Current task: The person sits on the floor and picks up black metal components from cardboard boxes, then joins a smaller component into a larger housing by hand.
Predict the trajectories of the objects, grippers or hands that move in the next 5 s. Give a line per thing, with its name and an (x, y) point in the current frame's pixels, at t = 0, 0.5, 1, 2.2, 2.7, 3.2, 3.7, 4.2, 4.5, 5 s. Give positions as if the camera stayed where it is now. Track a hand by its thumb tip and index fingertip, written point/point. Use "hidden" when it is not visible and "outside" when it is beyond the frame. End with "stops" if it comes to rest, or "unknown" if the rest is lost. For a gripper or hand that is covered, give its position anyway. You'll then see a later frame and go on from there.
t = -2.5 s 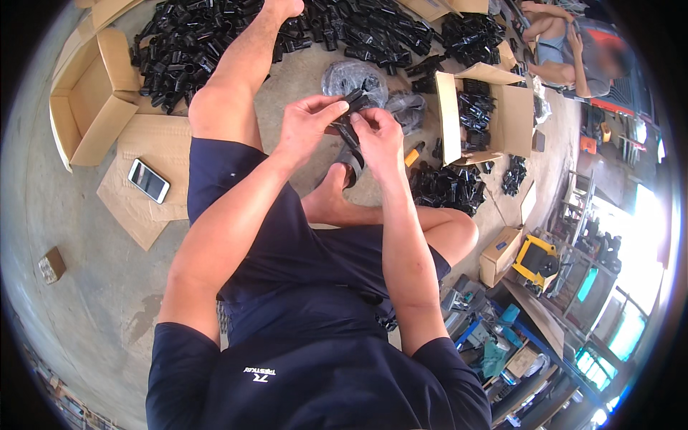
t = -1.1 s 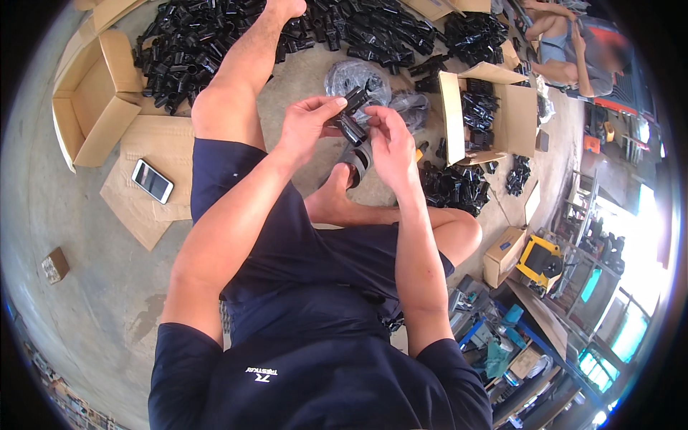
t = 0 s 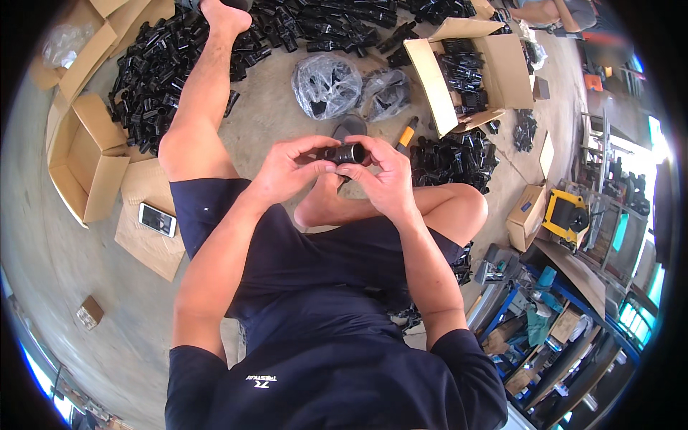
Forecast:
black metal elbow pipe joint: (338, 155) (320, 138) (289, 109) (302, 117) (305, 118) (304, 116) (306, 120) (318, 131) (310, 124) (304, 123)
left hand: (328, 166)/(336, 145) (317, 142)/(316, 127) (288, 109)/(283, 104) (307, 128)/(297, 113) (307, 126)/(299, 112) (306, 125)/(299, 111) (308, 131)/(300, 115) (318, 137)/(314, 118) (304, 123)/(299, 111) (288, 114)/(294, 108)
right hand: (342, 167)/(351, 140) (374, 92)/(370, 90) (320, 112)/(327, 111) (318, 117)/(311, 109) (318, 120)/(309, 110) (317, 120)/(312, 104) (315, 125)/(308, 112) (326, 126)/(323, 111) (373, 89)/(371, 92) (366, 122)/(367, 121)

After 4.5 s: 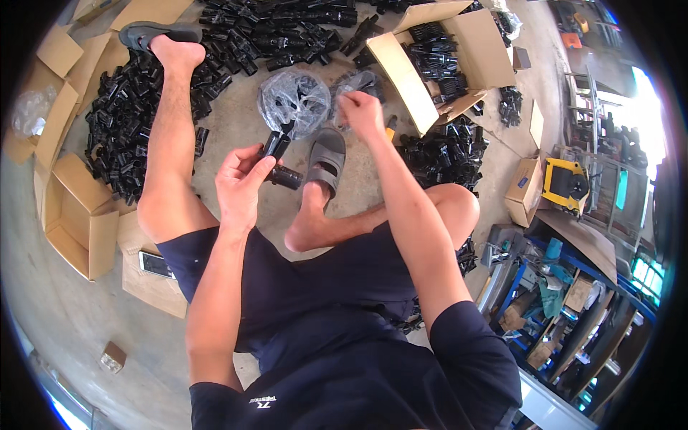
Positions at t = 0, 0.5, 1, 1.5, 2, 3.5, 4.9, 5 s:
black metal elbow pipe joint: (277, 159) (270, 159) (263, 155) (263, 166) (263, 175) (264, 175) (260, 182) (258, 182)
left hand: (270, 160)/(263, 146) (252, 153)/(258, 145) (243, 150)/(252, 145) (241, 159)/(251, 154) (241, 159)/(253, 152) (245, 160)/(254, 161) (238, 160)/(258, 157) (238, 160)/(257, 158)
right hand: (339, 99)/(339, 102) (343, 130)/(343, 129) (332, 107)/(328, 106) (266, 149)/(263, 137) (267, 153)/(267, 146) (271, 160)/(273, 156) stops

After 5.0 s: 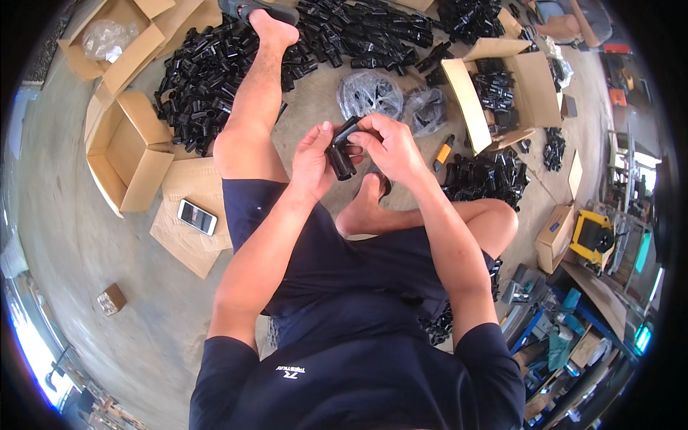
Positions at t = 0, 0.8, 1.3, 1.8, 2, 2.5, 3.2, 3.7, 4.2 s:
left hand: (327, 124)/(343, 129) (328, 125)/(344, 129) (331, 125)/(343, 131) (336, 129)/(339, 134) (328, 126)/(333, 132) stops
right hand: (356, 136)/(360, 131) (358, 136)/(361, 132) (356, 137)/(361, 134) (354, 138)/(360, 135) (389, 118)/(389, 116) (367, 144)/(362, 142) (356, 143)/(355, 135) stops

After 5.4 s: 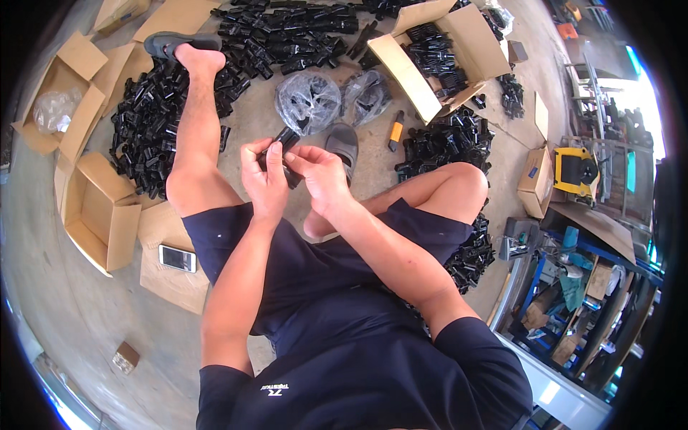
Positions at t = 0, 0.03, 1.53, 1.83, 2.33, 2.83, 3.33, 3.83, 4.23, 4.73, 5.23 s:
black metal elbow pipe joint: (284, 153) (285, 150) (276, 157) (282, 157) (289, 155) (298, 157) (299, 155) (301, 157) (291, 159) (278, 160) (257, 134)
left hand: (275, 145)/(270, 143) (275, 145)/(271, 143) (260, 145)/(264, 152) (269, 144)/(270, 149) (277, 144)/(275, 148) (286, 143)/(282, 147) (285, 143)/(279, 147) (287, 143)/(284, 146) (278, 149)/(278, 152) (269, 150)/(265, 157) (251, 114)/(252, 121)
right hand: (289, 154)/(288, 152) (290, 153)/(289, 152) (282, 157)/(285, 154) (286, 156)/(294, 148) (291, 155)/(297, 149) (299, 155)/(296, 157) (304, 153)/(303, 157) (304, 155)/(302, 160) (291, 162)/(289, 163) (283, 163)/(281, 166) (263, 175)/(268, 176)

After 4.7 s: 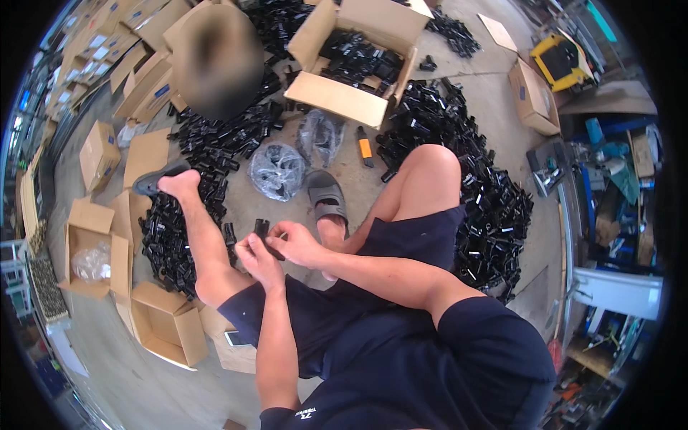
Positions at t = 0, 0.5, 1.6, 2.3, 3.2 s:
black metal elbow pipe joint: (264, 238) (247, 222) hidden hidden hidden
left hand: (251, 236)/(254, 240) (232, 211)/(238, 213) (227, 333)/(223, 328) (252, 325)/(254, 338) (246, 308)/(249, 306)
right hand: (269, 239)/(271, 240) (270, 249)/(276, 247) (317, 249)/(303, 234) (444, 154)/(447, 126) (311, 142)/(320, 115)

